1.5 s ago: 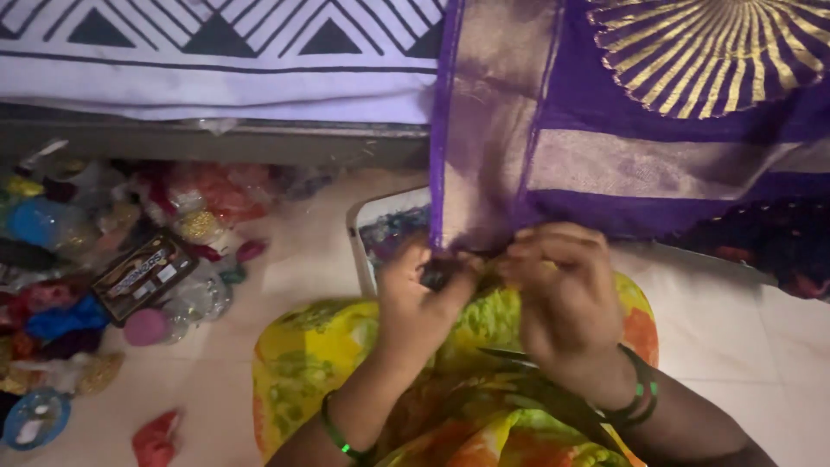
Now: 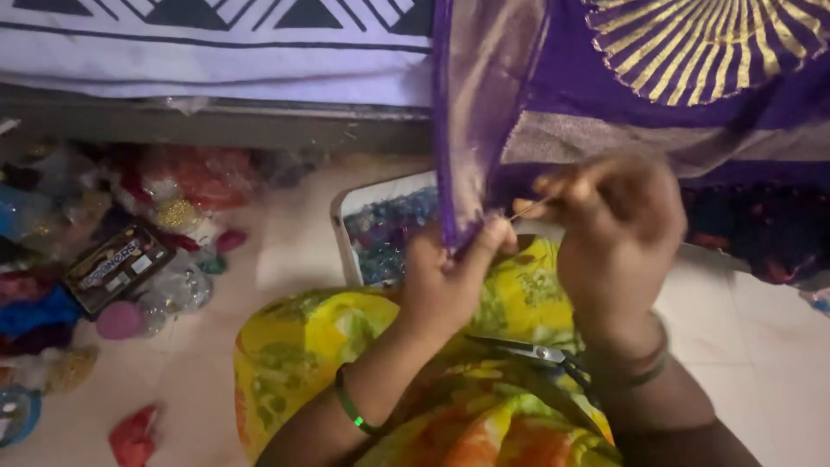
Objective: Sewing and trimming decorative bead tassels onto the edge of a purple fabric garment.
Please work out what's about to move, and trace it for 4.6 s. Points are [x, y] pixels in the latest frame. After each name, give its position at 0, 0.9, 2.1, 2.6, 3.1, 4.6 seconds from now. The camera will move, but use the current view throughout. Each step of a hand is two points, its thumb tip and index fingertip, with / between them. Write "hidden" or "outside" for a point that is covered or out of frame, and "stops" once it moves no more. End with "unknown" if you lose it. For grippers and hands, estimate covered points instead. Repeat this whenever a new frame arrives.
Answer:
purple saree with gold border: [603, 104] [609, 106] [619, 102] [625, 93] [609, 97] [598, 129]
dark purple tassel thread bundle: [456, 257] [477, 293] [584, 325] [606, 327] [598, 300] [483, 268]
thin metal hook needle: [529, 209] [546, 235] hidden hidden hidden hidden
left hand: [500, 226]/[508, 231] [510, 262]/[521, 250] [505, 274]/[512, 264] [509, 249]/[500, 182] [486, 252]/[479, 259] [487, 238]/[498, 237]
right hand: [575, 186]/[585, 187] [599, 219]/[607, 216] [779, 405]/[811, 381] unknown

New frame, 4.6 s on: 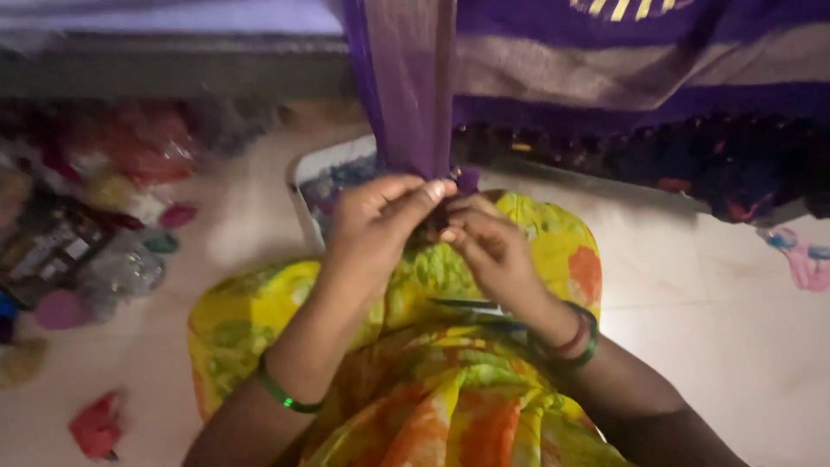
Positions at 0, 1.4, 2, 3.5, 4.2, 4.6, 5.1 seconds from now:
purple saree with gold border: [545, 58] [550, 18] [547, 13] [578, 2] outside outside outside
dark purple tassel thread bundle: [434, 223] [409, 222] [406, 224] [421, 216] [428, 205] [424, 214] [422, 191]
blue comb: [488, 313] [514, 162] [501, 160] [423, 331] stops
left hand: [433, 189]/[447, 188] [390, 153]/[412, 164] [394, 155]/[411, 167] [440, 177]/[453, 177] [425, 176]/[424, 172] [431, 176]/[437, 175] [393, 160]/[408, 157]
right hand: [444, 233]/[440, 233] [483, 184]/[465, 166] [461, 210]/[452, 165] [450, 197]/[433, 212] outside [488, 191]/[471, 190] [726, 269]/[720, 258]

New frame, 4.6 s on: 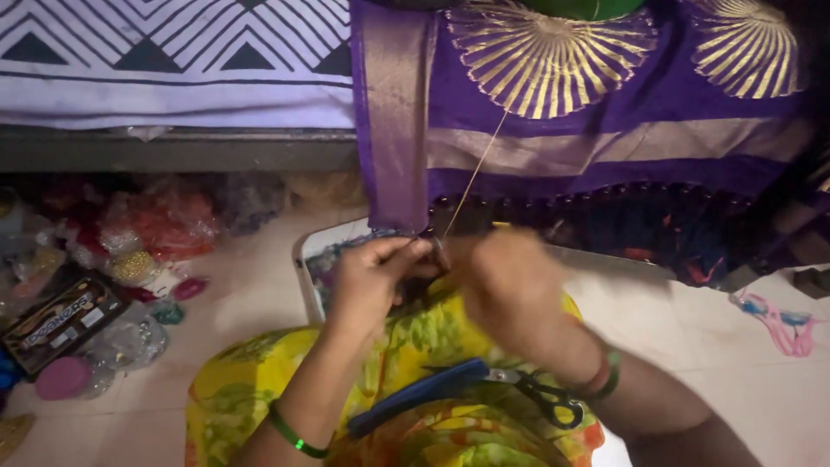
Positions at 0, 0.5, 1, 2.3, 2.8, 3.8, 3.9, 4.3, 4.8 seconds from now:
purple saree with gold border: [519, 119] [519, 115] [519, 122] [513, 125] [513, 125] [508, 123] [503, 125] [502, 126] [508, 122]
dark purple tassel thread bundle: [418, 279] [416, 260] [407, 292] [416, 283] [423, 267] stops
thin gold thread: [475, 175] hidden hidden [412, 298] [407, 298] [400, 296] [390, 290] [394, 291] [439, 274]
left hand: [424, 246]/[428, 247] [393, 234]/[405, 232] [410, 259]/[421, 247] [407, 248]/[421, 249] [407, 244]/[421, 245] [401, 243]/[415, 244] stops
right hand: [468, 256]/[455, 254] [641, 304]/[629, 293] [409, 310]/[385, 273] [423, 319]/[404, 277] [486, 281]/[474, 243] [432, 318]/[427, 306] [443, 329]/[440, 321] [419, 328]/[414, 310] [519, 294]/[498, 298]

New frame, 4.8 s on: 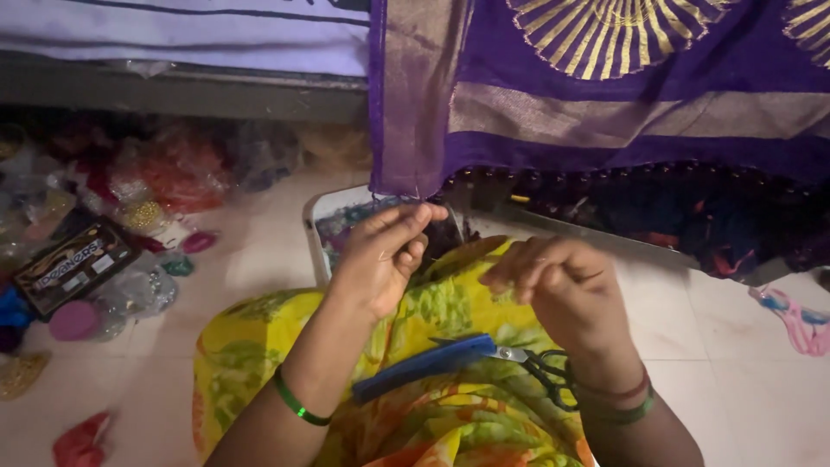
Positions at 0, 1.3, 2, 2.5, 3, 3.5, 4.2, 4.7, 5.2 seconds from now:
purple saree with gold border: [551, 84] [554, 87] [547, 84] [548, 89] [564, 76] [560, 68] [554, 71] [549, 64] [556, 79]
dark purple tassel thread bundle: [441, 236] [438, 220] [423, 231] [420, 229] [410, 240] [403, 226] [410, 234] [400, 233] hidden
thin gold thread: [460, 249] hidden [391, 254] [413, 267] [424, 218] [418, 218] [409, 219] hidden hidden
left hand: [420, 211]/[433, 213] [422, 232]/[435, 219] [411, 211]/[425, 212] [405, 217]/[415, 219] [406, 227]/[411, 227] [383, 219]/[381, 205] [396, 239]/[399, 221] [386, 223]/[379, 219] [398, 235]/[404, 231]
right hand: [549, 277]/[525, 279] [426, 299]/[399, 240] [423, 290]/[424, 237] [445, 277]/[443, 272] [410, 208]/[407, 188] [386, 184]/[383, 178] [432, 226]/[421, 208] [383, 212]/[363, 187] [397, 249]/[396, 226]

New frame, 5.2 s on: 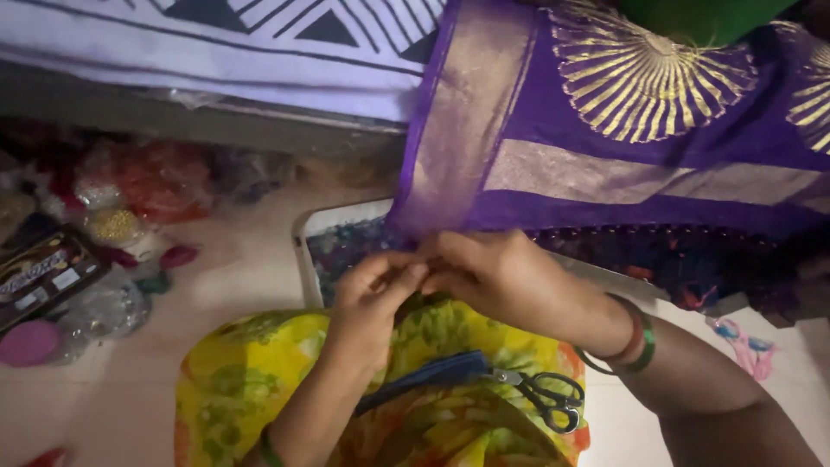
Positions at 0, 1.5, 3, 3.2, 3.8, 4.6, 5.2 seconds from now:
purple saree with gold border: [584, 132] [591, 138] [569, 143] [572, 143] [569, 146] [572, 147] [566, 149]
left hand: [417, 267]/[421, 262] [421, 273]/[425, 260] [395, 248]/[398, 240] [443, 274]/[431, 266] [433, 276]/[425, 275] [431, 285]/[431, 273] [413, 286]/[411, 282]
right hand: [430, 289]/[429, 266] [505, 292]/[465, 280] [444, 258]/[441, 261] [446, 262]/[439, 261] [443, 266]/[437, 263] [462, 286]/[450, 270] [442, 291]/[428, 261]

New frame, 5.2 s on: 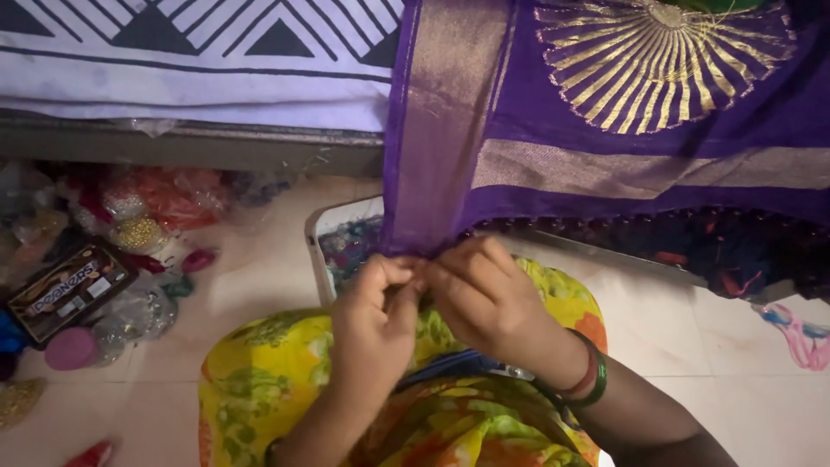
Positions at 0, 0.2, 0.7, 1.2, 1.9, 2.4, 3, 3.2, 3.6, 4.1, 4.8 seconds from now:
dark purple tassel thread bundle: [424, 288] [441, 284] [443, 274] [433, 273] [429, 281] [446, 268] [438, 284] [428, 294] [423, 287] [426, 280] [430, 278]
thin gold thread: hidden hidden [451, 282] [434, 268] [437, 271] [448, 260] hidden hidden hidden [456, 274] [461, 279]
left hand: [416, 283]/[414, 279] [433, 283]/[432, 280] [429, 293]/[432, 284] [430, 298]/[447, 281] [415, 257]/[411, 261] [439, 272]/[437, 270] [430, 272]/[430, 270] [427, 270]/[423, 270] [426, 278]/[419, 266] [447, 285]/[440, 280] [446, 286]/[443, 278]
right hand: [440, 290]/[421, 261] [452, 271]/[443, 255] [454, 251]/[453, 246] [450, 282]/[444, 275] [478, 282]/[447, 270] [468, 292]/[458, 275] [450, 269]/[447, 240] [445, 275]/[438, 265] [444, 275]/[431, 252] [476, 269]/[476, 260] [460, 298]/[457, 269]

